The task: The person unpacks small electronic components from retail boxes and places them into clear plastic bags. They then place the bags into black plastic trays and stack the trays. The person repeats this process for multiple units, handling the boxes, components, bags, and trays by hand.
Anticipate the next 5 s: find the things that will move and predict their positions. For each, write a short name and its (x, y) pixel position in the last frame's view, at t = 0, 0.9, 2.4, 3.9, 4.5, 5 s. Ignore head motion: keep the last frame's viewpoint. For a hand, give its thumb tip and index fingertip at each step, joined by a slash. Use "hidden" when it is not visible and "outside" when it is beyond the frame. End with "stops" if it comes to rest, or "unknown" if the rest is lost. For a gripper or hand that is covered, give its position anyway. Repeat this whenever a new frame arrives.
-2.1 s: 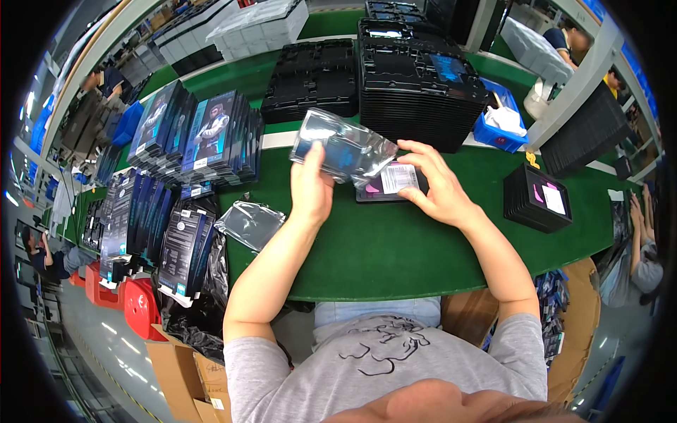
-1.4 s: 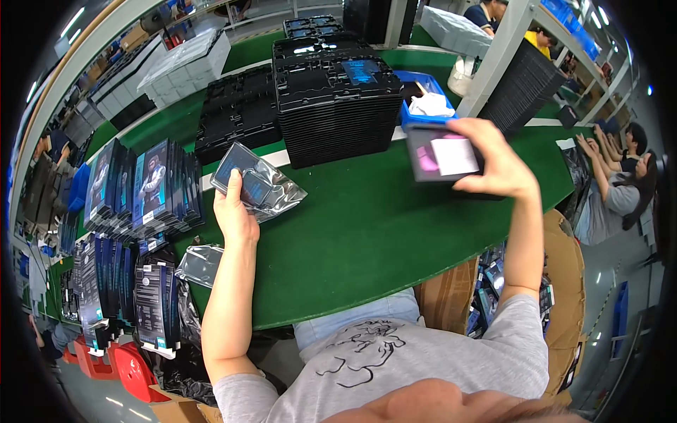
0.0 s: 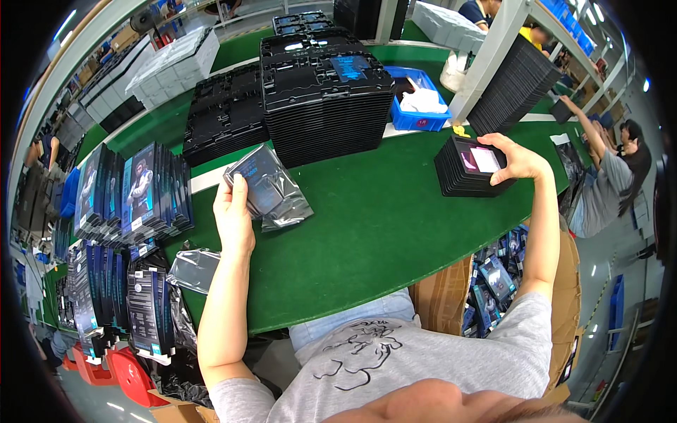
clear antistatic bag: (268, 188) (296, 250) (302, 243) hidden (301, 247) (303, 245)
black and blue battery: (260, 187) (308, 241) (313, 238) hidden (313, 243) (311, 241)
left hand: (236, 175)/(245, 167) (305, 223)/(299, 186) (316, 216)/(310, 212) unknown
right hand: (494, 187)/(480, 139) (307, 210)/(303, 203) (319, 224)/(327, 215) (403, 127)/(423, 108) (397, 140)/(411, 133) (315, 225)/(321, 220)

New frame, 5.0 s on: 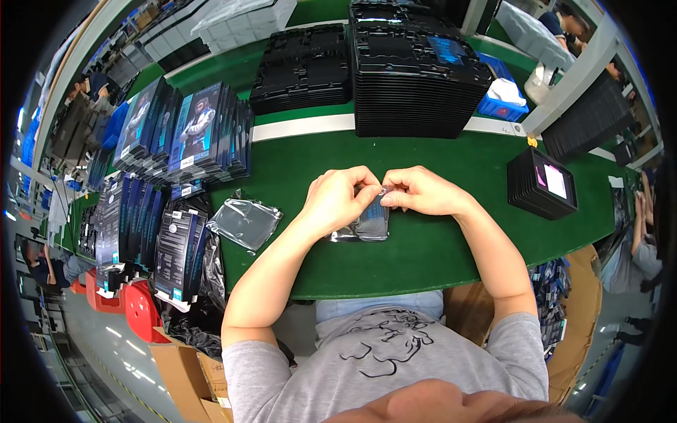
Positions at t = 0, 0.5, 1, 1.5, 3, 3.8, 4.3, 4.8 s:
clear antistatic bag: (363, 219) (357, 221) (358, 222) (359, 219) (361, 196) (343, 197) (347, 206) (349, 193)
black and blue battery: (372, 217) (367, 219) (370, 221) (371, 216) (367, 193) (421, 76) (390, 42) (386, 44)
left hand: (376, 189)/(371, 189) (374, 192)/(373, 193) (379, 189)/(377, 197) (374, 175)/(367, 183) (360, 166)/(352, 165) (340, 157)/(339, 155) (355, 168)/(352, 168) (347, 153)/(346, 152)
right hand: (381, 201)/(387, 198) (378, 200)/(391, 197) (377, 204)/(395, 206) (387, 194)/(390, 196) (372, 189)/(377, 186) (441, 43)/(439, 45) (384, 21)/(385, 21) (413, 14)/(402, 10)

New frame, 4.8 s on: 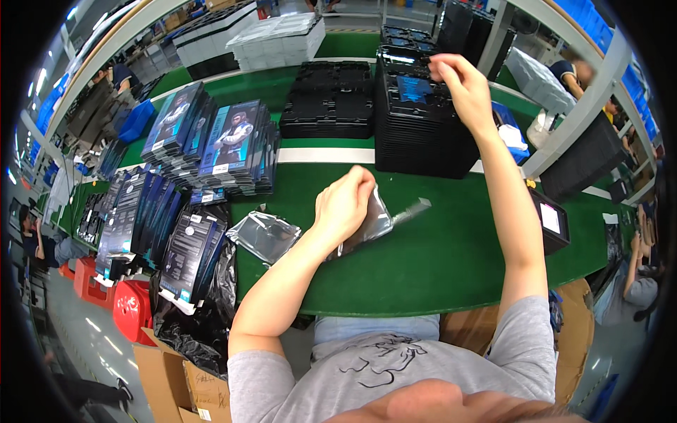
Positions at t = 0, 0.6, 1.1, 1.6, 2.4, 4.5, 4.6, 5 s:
clear antistatic bag: (366, 220) (213, 257) (179, 353) hidden hidden hidden hidden hidden
empty clear antistatic bag: (264, 236) (264, 236) (265, 228) (253, 312) hidden hidden hidden hidden
dark retail box with teal label: (187, 255) (187, 255) (187, 255) (187, 255) (191, 252) (236, 237) stops
left hand: (368, 183)/(367, 182) (177, 226)/(155, 222) (154, 369)/(147, 369) (230, 318)/(220, 319) (180, 296)/(195, 287) (185, 322)/(180, 322) (184, 317)/(178, 316) (234, 280)/(221, 263)
right hand: (439, 64)/(430, 59) (339, 240)/(333, 212) (297, 224)/(300, 217) (293, 292)/(288, 283) (296, 276)/(295, 270) (291, 238)/(286, 221) (290, 236)/(285, 219) (281, 235)/(274, 216)

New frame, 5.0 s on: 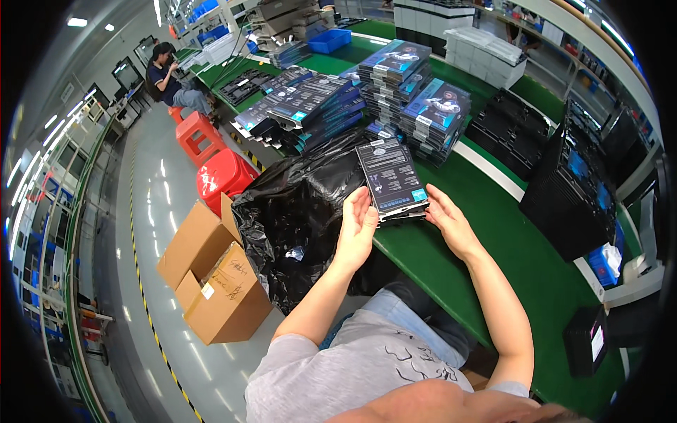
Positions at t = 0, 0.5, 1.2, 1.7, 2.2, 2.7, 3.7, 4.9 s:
dark retail box with teal label: (390, 178) (426, 198) (496, 195) (493, 194) (486, 203) (485, 205) (484, 206) (480, 186)
black tray with bagged battery: hidden hidden hidden hidden hidden (513, 227) (512, 237) (521, 269)
left hand: (371, 206)/(365, 187) (428, 252)/(410, 217) (500, 217)/(492, 187) (500, 237)/(521, 197) (488, 249)/(519, 203) (489, 252)/(521, 207) (487, 260)/(522, 218) (488, 233)/(515, 186)
right hand: (430, 201)/(427, 185) (459, 215)/(463, 194) (519, 221)/(524, 204) (516, 229)/(525, 205) (517, 226)/(522, 208) (514, 229)/(520, 210) (528, 256)/(534, 230) (540, 276)/(538, 260)

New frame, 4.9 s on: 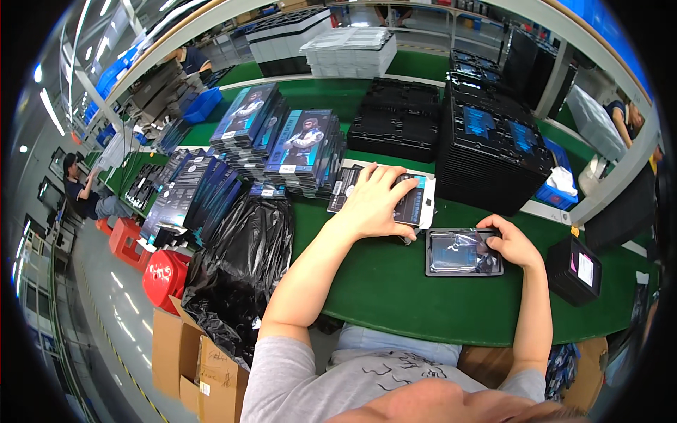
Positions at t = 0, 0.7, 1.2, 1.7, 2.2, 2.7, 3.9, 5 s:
dark retail box with teal label: (381, 196) (380, 187) (396, 192) (583, 174) hidden hidden hidden hidden
dark retail box with teal label: hidden (403, 206) (403, 206) (403, 206) (389, 205) (414, 218) (418, 225) (394, 195)
left hand: (409, 238)/(417, 180) (407, 219)/(404, 159) (417, 233)/(431, 174) (414, 208)/(399, 158) (388, 246)/(412, 185) (418, 259)/(447, 203) (426, 264)/(456, 217) (396, 228)/(412, 175)
right hand: (490, 244)/(480, 230) (470, 249)/(480, 235) (464, 251)/(472, 227) (563, 244)/(564, 206) (454, 256)/(450, 223) (449, 231)/(452, 226) (456, 240)/(462, 228) (513, 215)/(512, 200)

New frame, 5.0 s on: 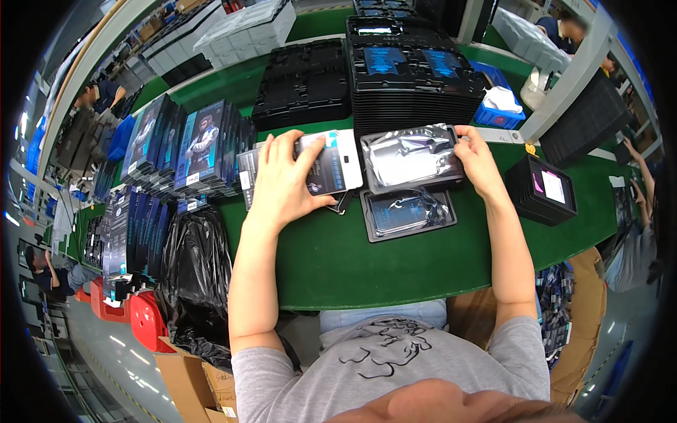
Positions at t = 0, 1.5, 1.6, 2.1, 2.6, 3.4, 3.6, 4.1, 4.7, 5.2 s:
dark retail box with teal label: (311, 191) (311, 191) (311, 191) (319, 176) (343, 173) (337, 187) (338, 189) (336, 196) (320, 181) (305, 184)
black tray with bagged battery: (413, 157) (414, 188) stops
black tray with bagged battery: hidden hidden hidden hidden hidden hidden hidden hidden (387, 174) (412, 185)
left hand: (326, 198)/(322, 139) (318, 229)/(324, 158) (313, 228)/(319, 159) (324, 215)/(324, 153) (353, 204)/(342, 142) (354, 212)/(359, 154) (358, 215)/(364, 157) (356, 222)/(372, 166) (341, 214)/(343, 150) (327, 221)/(320, 152)
right hand: (453, 148)/(448, 133) (433, 193)/(415, 151) (408, 204)/(390, 178) (363, 219)/(354, 205) (371, 204)/(367, 179) (379, 190)/(387, 187) (381, 194)/(390, 190) (382, 202)/(392, 196) (423, 171)/(425, 141) (453, 173)/(444, 155)

